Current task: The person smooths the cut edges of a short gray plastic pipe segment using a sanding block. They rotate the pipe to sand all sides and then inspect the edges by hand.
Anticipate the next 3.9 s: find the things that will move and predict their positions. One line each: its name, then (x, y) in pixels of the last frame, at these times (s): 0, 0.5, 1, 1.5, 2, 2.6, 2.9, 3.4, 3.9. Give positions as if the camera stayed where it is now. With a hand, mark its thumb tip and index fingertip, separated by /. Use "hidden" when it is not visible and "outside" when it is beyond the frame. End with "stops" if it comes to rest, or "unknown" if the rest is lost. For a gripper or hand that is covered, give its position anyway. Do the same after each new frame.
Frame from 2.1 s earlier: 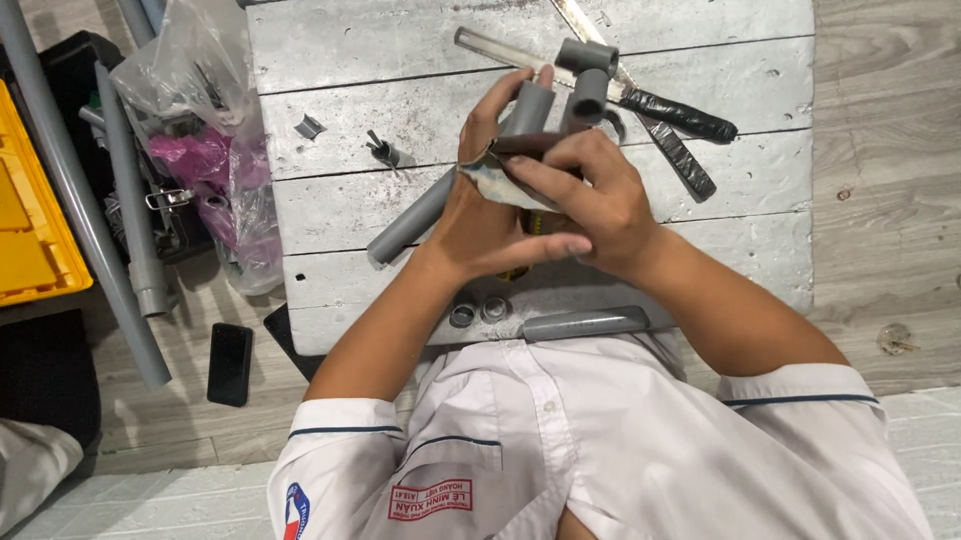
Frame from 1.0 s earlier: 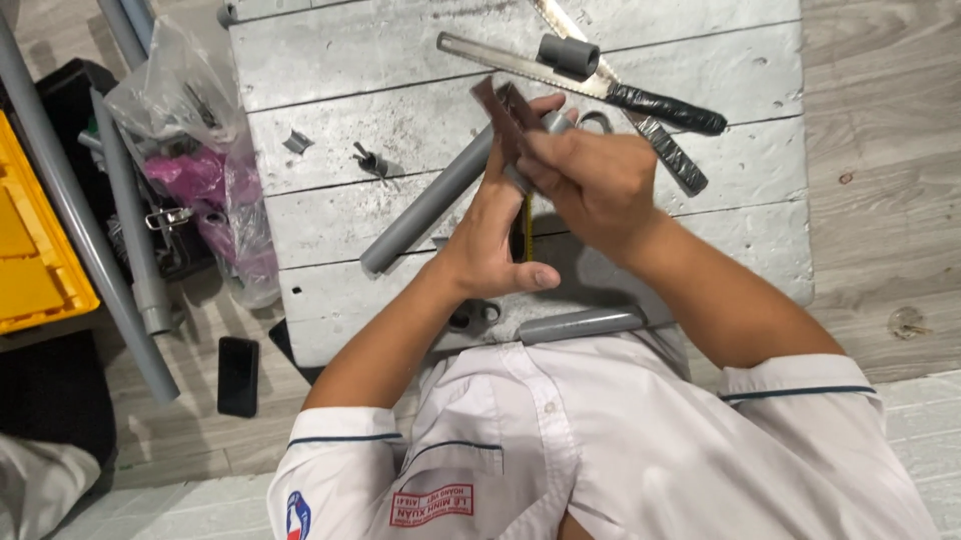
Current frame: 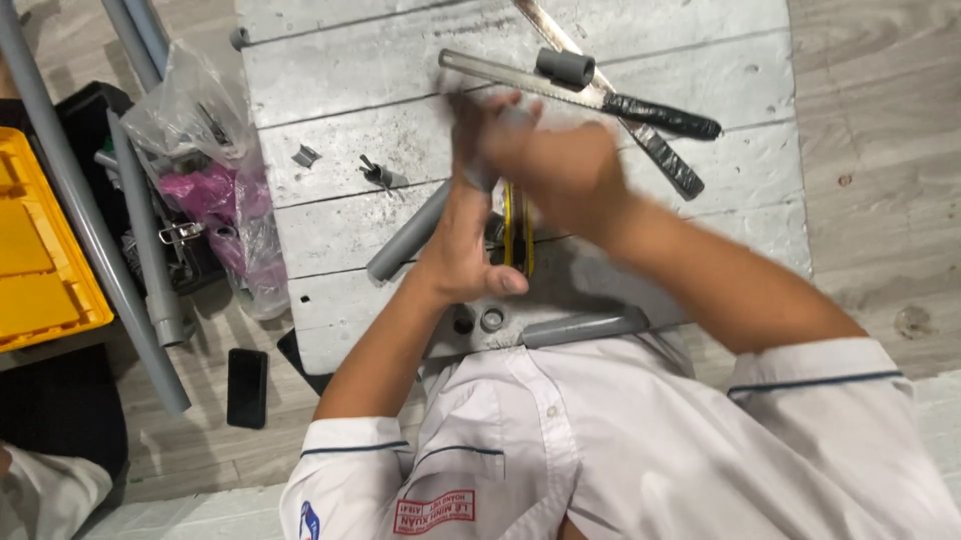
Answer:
short gray plastic pipe segment: (499, 147) (482, 148) (476, 151) (489, 181) (507, 148) (499, 139) (489, 124) (487, 145) (507, 124)
folded brown sandpaper: (467, 117) (474, 70) (464, 69) (464, 135) (556, 67) (554, 69) (500, 89) (487, 85) (489, 105)
left hand: (526, 285)/(505, 111) (489, 277)/(492, 107) (493, 277)/(495, 112) (549, 313)/(520, 130) (575, 257)/(530, 100) (539, 234)/(521, 91) (540, 236)/(515, 68) (532, 242)/(522, 101) (556, 238)/(538, 103)
right hand: (503, 142)/(509, 103) (502, 112)/(491, 110) (490, 115)/(481, 114) (509, 170)/(486, 166) (508, 124)/(550, 75) (501, 125)/(548, 51) (516, 130)/(507, 129) (497, 128)/(497, 124) (499, 153)/(499, 153)

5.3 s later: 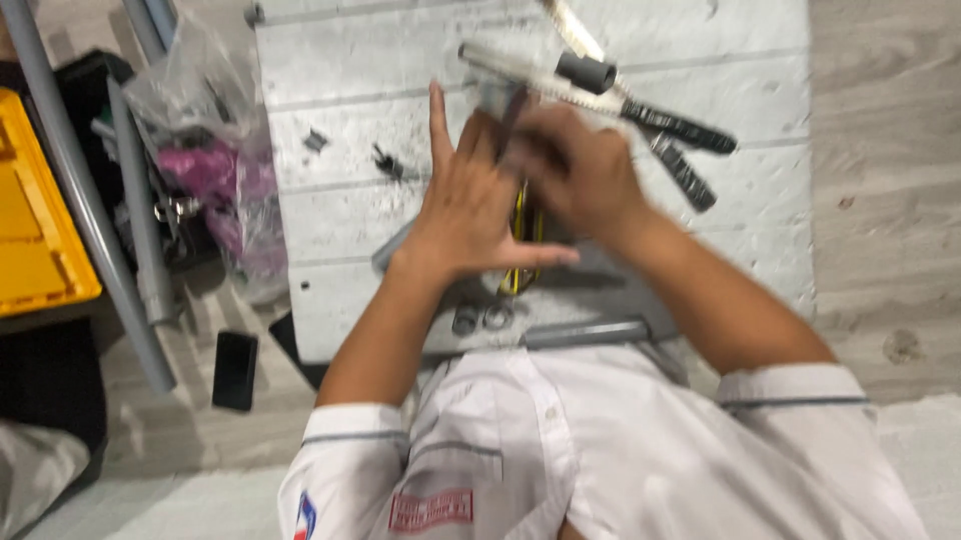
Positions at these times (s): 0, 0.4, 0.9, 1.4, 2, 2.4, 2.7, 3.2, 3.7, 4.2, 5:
short gray plastic pipe segment: (515, 147) (522, 135) (528, 130) (510, 141) (520, 143) (514, 140) (515, 143) (538, 145) (518, 142) (503, 152) (536, 141)
folded brown sandpaper: (515, 120) (566, 72) (580, 102) (504, 126) (536, 65) (512, 100) (513, 105) (551, 51) (523, 105) (525, 119) (559, 74)
left hand: (583, 263)/(548, 104) (591, 260)/(531, 139) (585, 245)/(572, 131) (552, 283)/(554, 134) (573, 270)/(527, 198) (582, 272)/(540, 130) (577, 274)/(550, 116) (602, 287)/(537, 201) (582, 287)/(548, 130) (579, 267)/(548, 108) (612, 283)/(561, 138)
right hand: (518, 151)/(522, 125) (528, 101)/(565, 66) (537, 115)/(566, 65) (502, 171)/(513, 163) (530, 103)/(545, 111) (520, 132)/(530, 138) (529, 158)/(522, 164) (549, 90)/(560, 104) (525, 147)/(530, 153) (520, 155)/(530, 156) (544, 121)/(552, 127)

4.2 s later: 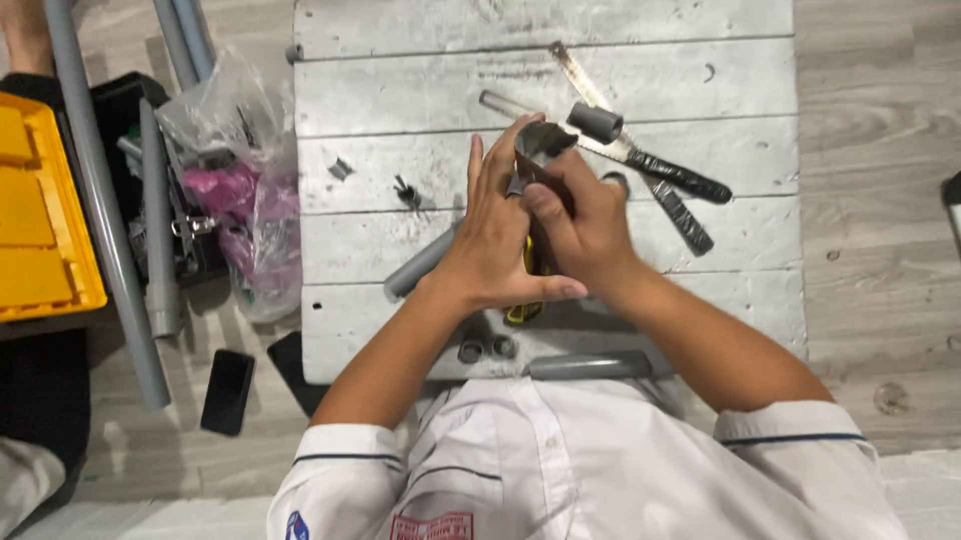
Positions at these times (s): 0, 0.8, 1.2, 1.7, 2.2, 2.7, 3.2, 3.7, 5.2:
short gray plastic pipe segment: (521, 183) (551, 175) (546, 174) (529, 185) (544, 182) (543, 178) (573, 187) (494, 175) (524, 198)
folded brown sandpaper: (542, 154) (574, 117) (566, 116) (539, 149) (554, 126) (534, 132) (627, 86) (652, 88) (558, 185)
left hand: (588, 292)/(564, 146) (618, 310)/(574, 174) (606, 309)/(576, 160) (585, 304)/(580, 194) (552, 282)/(568, 150) (561, 287)/(570, 147) (572, 247)/(592, 178) (494, 165)/(511, 181) (531, 182)/(494, 164)
right hand: (536, 187)/(544, 188) (559, 158)/(566, 164) (550, 155)/(561, 156) (534, 186)/(544, 190) (552, 174)/(556, 170) (532, 180)/(539, 184) (627, 86)/(643, 105) (635, 109)/(642, 118) (521, 247)/(535, 179)

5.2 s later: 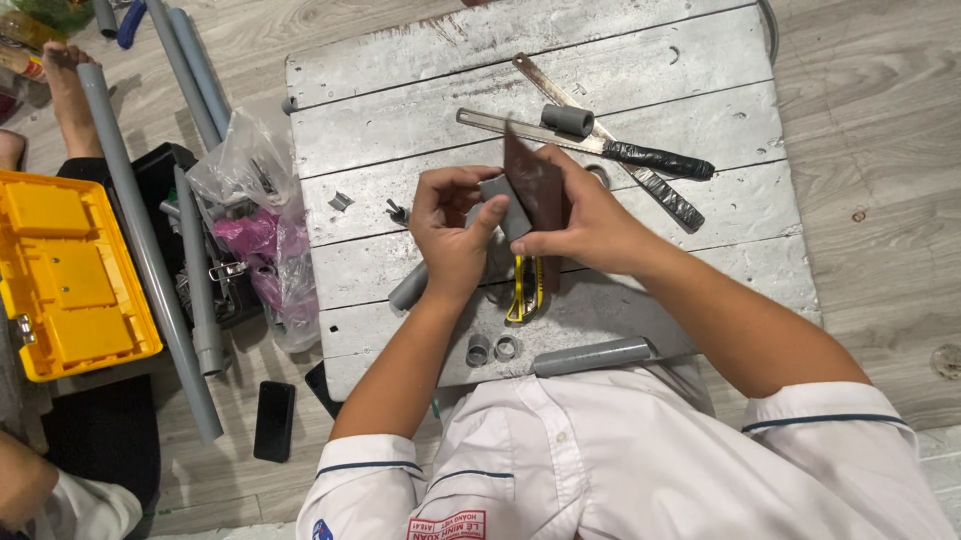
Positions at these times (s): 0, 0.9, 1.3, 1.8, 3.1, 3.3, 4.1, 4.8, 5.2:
short gray plastic pipe segment: (505, 208) (425, 150) (449, 161) (482, 185) (501, 218) (496, 220) (453, 174) (474, 174) (500, 193)
folded brown sandpaper: (536, 192) (573, 136) (581, 143) (536, 179) (549, 207) (540, 208) (592, 135) (549, 162) (554, 177)
left hand: (508, 193)/(472, 182) (407, 145)/(410, 152) (440, 154)/(422, 143) (481, 176)/(462, 151) (510, 210)/(510, 199) (504, 209)/(506, 201) (461, 168)/(453, 165) (482, 174)/(478, 160) (514, 194)/(505, 180)
right hand: (508, 255)/(513, 190) (565, 163)/(566, 149) (598, 120)/(556, 145) (534, 192)/(547, 176) (536, 214)/(540, 210) (523, 218)/(532, 237) (569, 141)/(603, 145) (543, 163)/(559, 167) (533, 185)/(546, 198)

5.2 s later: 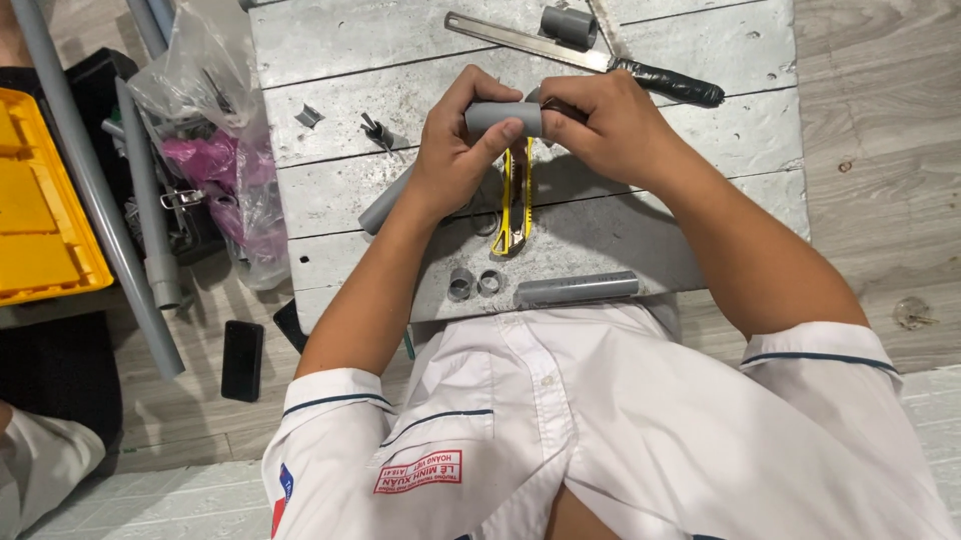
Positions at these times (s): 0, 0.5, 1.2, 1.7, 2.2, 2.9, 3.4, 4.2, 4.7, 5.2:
short gray plastic pipe segment: (503, 120) (469, 105) (475, 90) (507, 111) (472, 104) (491, 101) (507, 105) (513, 111) (499, 115) (515, 139)
folded brown sandpaper: (562, 108) (593, 67) (562, 100) (574, 103) (617, 31) (564, 47) (589, 60) (576, 67) (571, 90) (577, 122)
left hand: (519, 121)/(509, 106) (471, 75)/(477, 96) (486, 95)/(478, 77) (526, 120)/(511, 100) (476, 85)/(480, 96) (471, 85)/(517, 55) (512, 103)/(518, 44) (532, 126)/(523, 90) (522, 134)/(512, 91) (539, 159)/(537, 122)
right hand: (538, 116)/(550, 132) (565, 44)/(605, 73) (544, 102)/(588, 104) (552, 108)/(577, 110) (587, 29)/(604, 24) (574, 51)/(579, 34) (604, 65)/(605, 53) (601, 75)/(584, 55) (600, 75)/(574, 82) (552, 129)/(572, 119)

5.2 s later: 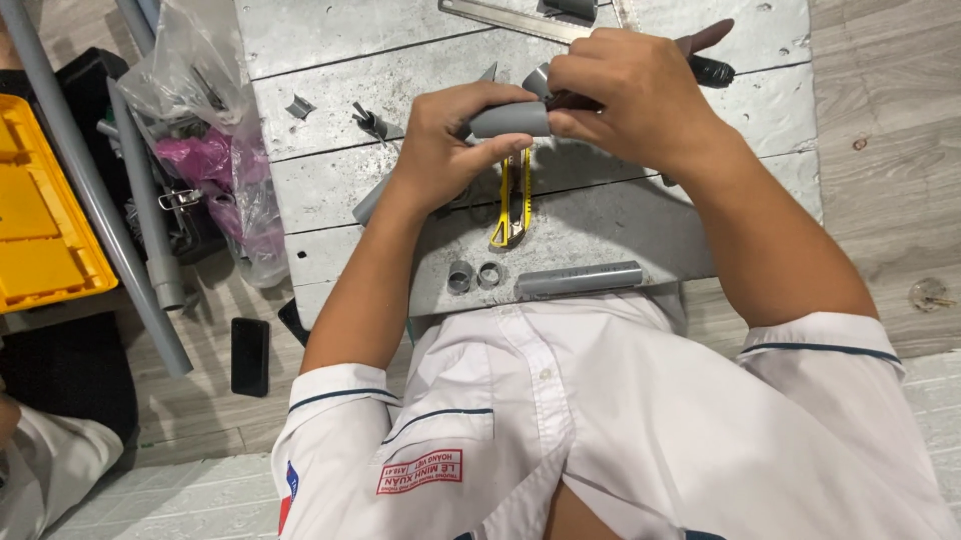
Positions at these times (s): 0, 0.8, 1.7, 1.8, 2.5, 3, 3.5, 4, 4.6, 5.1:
short gray plastic pipe segment: (509, 120) (491, 88) (495, 113) (494, 112) (504, 98) (470, 61) (509, 54) (533, 72) (520, 93) (518, 106)
folded brown sandpaper: (575, 100) (591, 15) (506, 58) (499, 57) outside (561, 0) (600, 39) (547, 33) (493, 92) (527, 51)
left hand: (535, 140)/(532, 101) (497, 91)/(466, 86) (486, 75)/(505, 70) (485, 73)/(503, 70) (490, 70)/(509, 53) (457, 50)/(456, 54) (499, 81)/(522, 52) (566, 158)/(558, 49) (567, 165)/(554, 60) (553, 174)/(552, 65)
right hand: (549, 110)/(569, 98) (614, 30)/(594, 3) (524, 74)/(506, 56) (524, 76)/(504, 57) (587, 7)/outside (581, 25)/outside (558, 53)/(548, 57) (567, 57)/(561, 31) (539, 105)/(515, 63) (558, 83)/(538, 29)

